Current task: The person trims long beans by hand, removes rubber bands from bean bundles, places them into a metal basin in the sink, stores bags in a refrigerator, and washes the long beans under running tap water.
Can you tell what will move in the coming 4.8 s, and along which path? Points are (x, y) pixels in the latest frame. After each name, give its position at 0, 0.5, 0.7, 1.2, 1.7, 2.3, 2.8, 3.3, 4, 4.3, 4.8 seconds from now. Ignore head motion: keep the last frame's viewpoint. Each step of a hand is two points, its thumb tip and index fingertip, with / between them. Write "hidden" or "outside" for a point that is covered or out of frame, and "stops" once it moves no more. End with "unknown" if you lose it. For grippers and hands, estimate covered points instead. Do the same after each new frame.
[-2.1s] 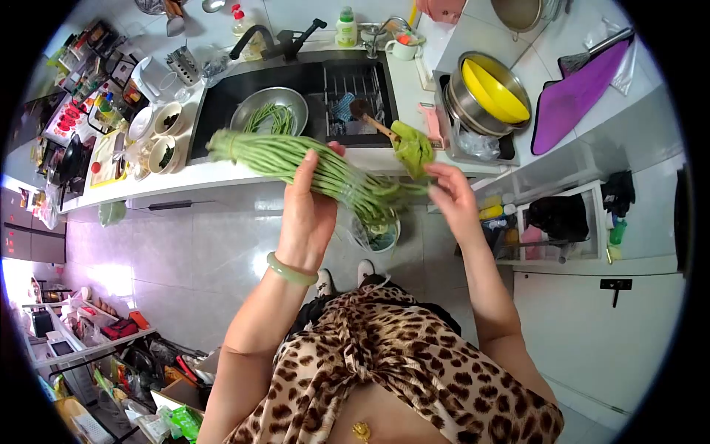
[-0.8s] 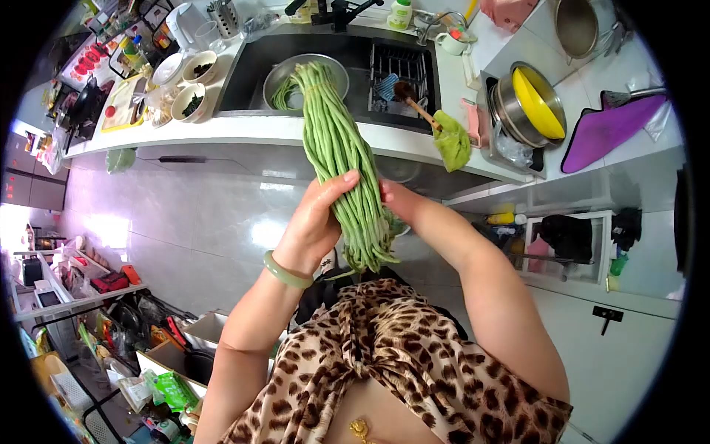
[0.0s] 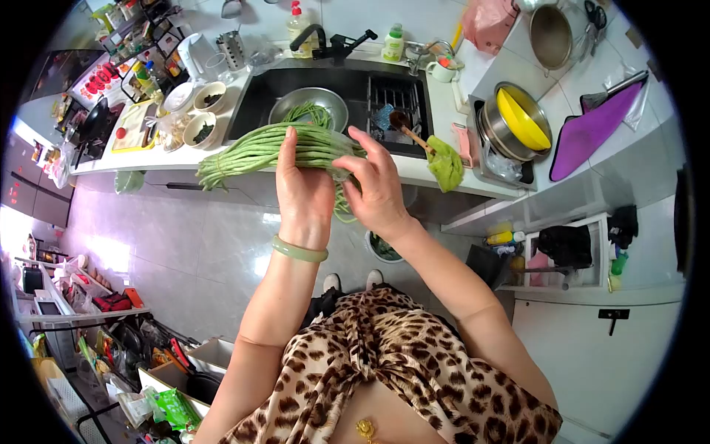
large bundle of long beans: (291, 148) (287, 183) (279, 201) (258, 239) (269, 234) (282, 233) (315, 223) (315, 206) (338, 215) (336, 223) (324, 239)
clear plastic wrap strip: (342, 153) (386, 153) (445, 191) (483, 227) (427, 230) (393, 228) hidden hidden hidden hidden hidden
thin rubber band: hidden hidden hidden (220, 187) (245, 175) (266, 186) (313, 194) (320, 192) (331, 179) (336, 181) (398, 205)
left hand: (290, 133)/(305, 125) (268, 168)/(279, 162) (260, 192)/(268, 179) (254, 235)/(257, 219) (275, 237)/(278, 223) (298, 253)/(300, 237) (332, 265)/(334, 249) (298, 221)/(342, 208) (356, 217)/(348, 207) (351, 232)/(342, 219) (327, 260)/(336, 244)
right hand: (352, 178)/(344, 164) (474, 124)/(473, 116) (521, 152)/(520, 145) (505, 210)/(505, 205) (442, 218)/(441, 214) (422, 223)/(422, 220) (324, 204)/(318, 195) (309, 199)/(310, 190) (351, 180)/(351, 178) (353, 175)/(352, 172) (402, 206)/(405, 206)

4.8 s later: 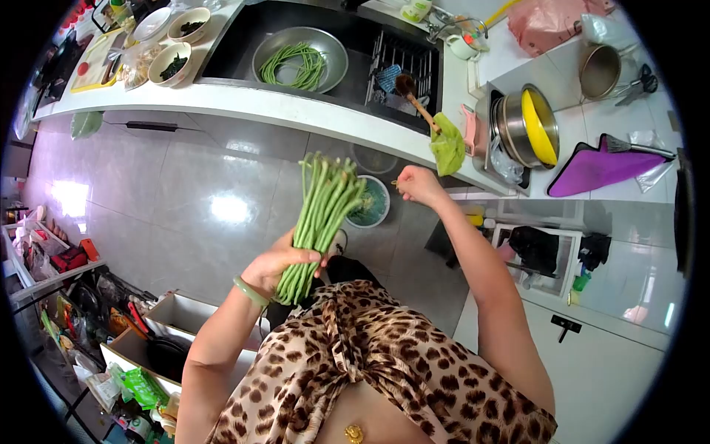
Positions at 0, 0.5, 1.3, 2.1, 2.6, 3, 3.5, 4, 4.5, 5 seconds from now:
large bundle of long beans: (316, 228) (317, 217) (308, 198) (253, 181) (224, 171) (213, 135) (183, 151) (122, 170) (95, 189) (101, 205)
small handful of long beans: hidden hidden hidden (287, 166) (259, 148) (243, 122) (264, 85) (421, 45) outside (310, 58)
left hand: (321, 259)/(328, 233) (325, 239)/(328, 223) (321, 211)/(313, 186) (269, 195)/(260, 175) (238, 181)/(222, 164) (226, 139)/(213, 131) (171, 133)/(169, 135) (88, 164)/(90, 159) (78, 184)/(81, 179) (80, 199)/(82, 196)
right hand: (399, 185)/(402, 186) (408, 198)/(407, 200) (323, 195)/(319, 192) (281, 177)/(275, 171) (246, 165)/(248, 162) (235, 135)/(238, 136) (255, 67)/(250, 75) outside outside (307, 38)/(312, 41)

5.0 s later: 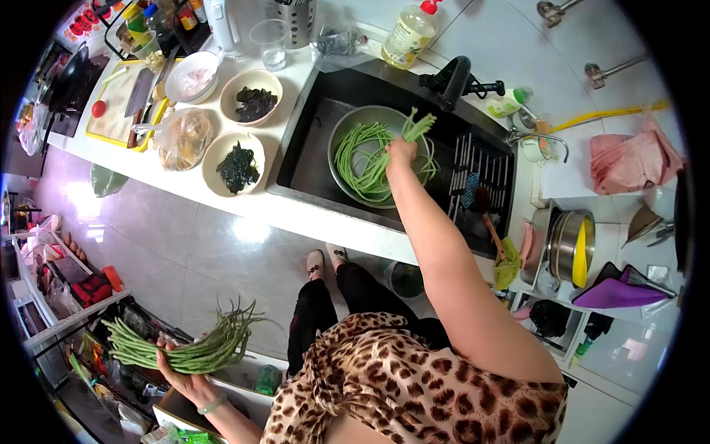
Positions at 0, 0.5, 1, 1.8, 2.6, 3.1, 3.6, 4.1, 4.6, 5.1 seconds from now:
large bundle of long beans: (189, 355) (209, 346) (208, 346) (185, 361) (258, 395) (279, 434) (136, 381) (69, 338) (25, 277) hidden
small handful of long beans: (394, 158) (385, 149) (384, 149) (380, 151) (380, 151) (380, 151) (380, 151) (380, 151) hidden hidden
left hand: (159, 352)/(157, 344) (174, 340)/(172, 334) (168, 340)/(165, 330) (184, 359)/(175, 341) (278, 420)/(266, 393) (269, 435)/(269, 423) (122, 386)/(123, 367) (76, 349)/(49, 328) (28, 290)/(21, 270) unknown
right hand: (397, 136)/(399, 139) (331, 145)/(350, 142) (385, 187)/(374, 171) (373, 200)/(367, 185) (324, 412)/(312, 387) outside/(295, 416) (161, 397)/(146, 383) (77, 341)/(74, 328) (26, 275)/(28, 279) unknown

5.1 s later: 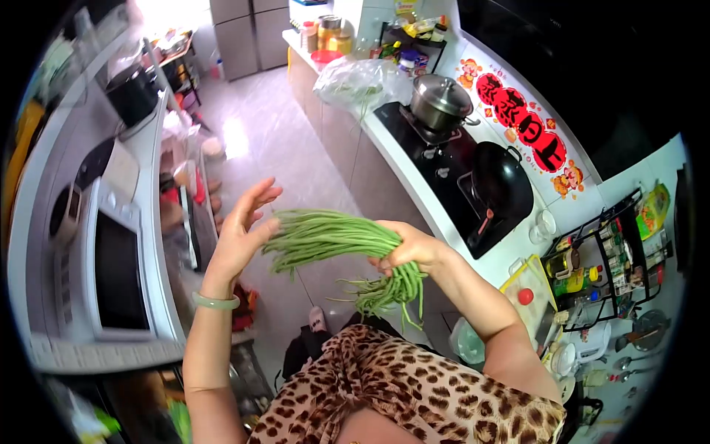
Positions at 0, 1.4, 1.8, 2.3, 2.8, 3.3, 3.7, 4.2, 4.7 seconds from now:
large bundle of long beans: (361, 240) (391, 94) (373, 86) (368, 90) (366, 82) (357, 55) (369, 41) (375, 33) (358, 27)
translucent plastic bag: (361, 87) (375, 83) (365, 81) (364, 79) (363, 87) (358, 69) (347, 52) (351, 63) (355, 48)
left hand: (280, 225)/(270, 181) (362, 101)/(364, 102) (358, 72)/(357, 75) (331, 71)/(337, 78) (334, 77)/(339, 78) (312, 67)/(314, 67) (306, 57)/(309, 57) (375, 59)/(386, 52) (373, 37)/(391, 35)
right hand: (386, 268)/(358, 240) (370, 91)/(386, 100) (355, 81)/(370, 92) (349, 87)/(365, 96) (347, 79)/(363, 89) (349, 53)/(352, 61) (368, 39)/(367, 44) (369, 31)/(375, 37) (343, 19)/(353, 31)

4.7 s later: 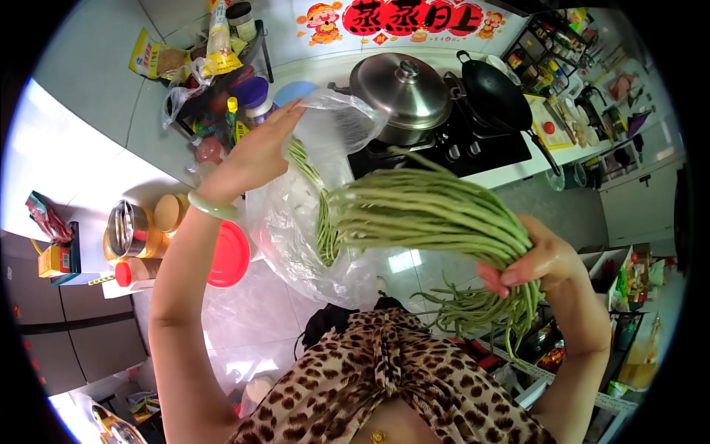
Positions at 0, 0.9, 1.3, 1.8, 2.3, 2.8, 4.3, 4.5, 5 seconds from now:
large bundle of long beans: (466, 228) (297, 192) (309, 192) (293, 216) (316, 206) (296, 218) outside outside outside
translucent plastic bag: (311, 211) (262, 219) (277, 218) (283, 190) (264, 199) (287, 219) outside outside outside
left hand: (274, 153)/(303, 106) (200, 180)/(216, 140) (250, 173)/(248, 123) (314, 47)/(328, 52) (224, 94)/(232, 98) (218, 106)/(228, 116) outside outside outside
right hand: (510, 283)/(470, 245) (311, 147)/(299, 150) (311, 162)/(309, 166) (281, 182)/(281, 174) (314, 189)/(325, 163) (347, 300)/(355, 296) (567, 391)/(548, 384) outside outside

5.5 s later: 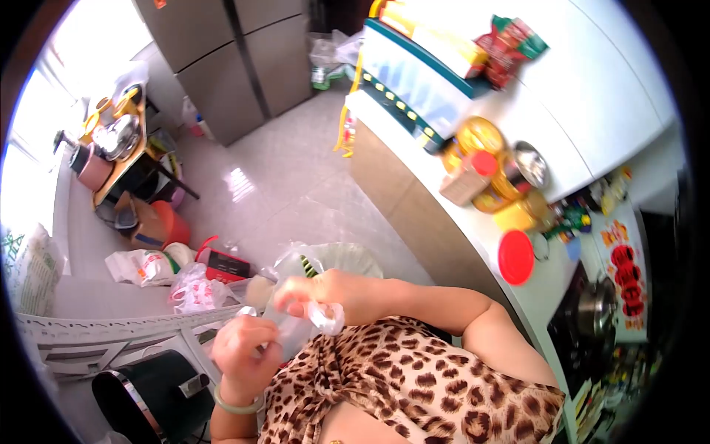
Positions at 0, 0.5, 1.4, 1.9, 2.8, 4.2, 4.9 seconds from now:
large bundle of long beans: (313, 266) (284, 95) (231, 33) (207, 47) (218, 53) outside outside
translucent plastic bag: (322, 283) (300, 111) (223, 38) (203, 52) (215, 57) outside outside
left refrigerator door: (189, 24) (189, 24) (189, 24) (190, 1) (187, 7) outside outside
right refrigerator door: (270, 11) (270, 11) (270, 11) (270, 11) (270, 11) outside outside
left hand: (273, 338)/(272, 336) (295, 176)/(271, 116) (233, 41)/(235, 49) (197, 54)/(203, 56) (204, 64)/(211, 68) outside/(186, 2) outside
right hand: (294, 314)/(291, 307) (272, 131)/(275, 134) (215, 17)/(211, 29) (223, 6)/(225, 7) (214, 25)/(212, 24) outside outside/(221, 1)

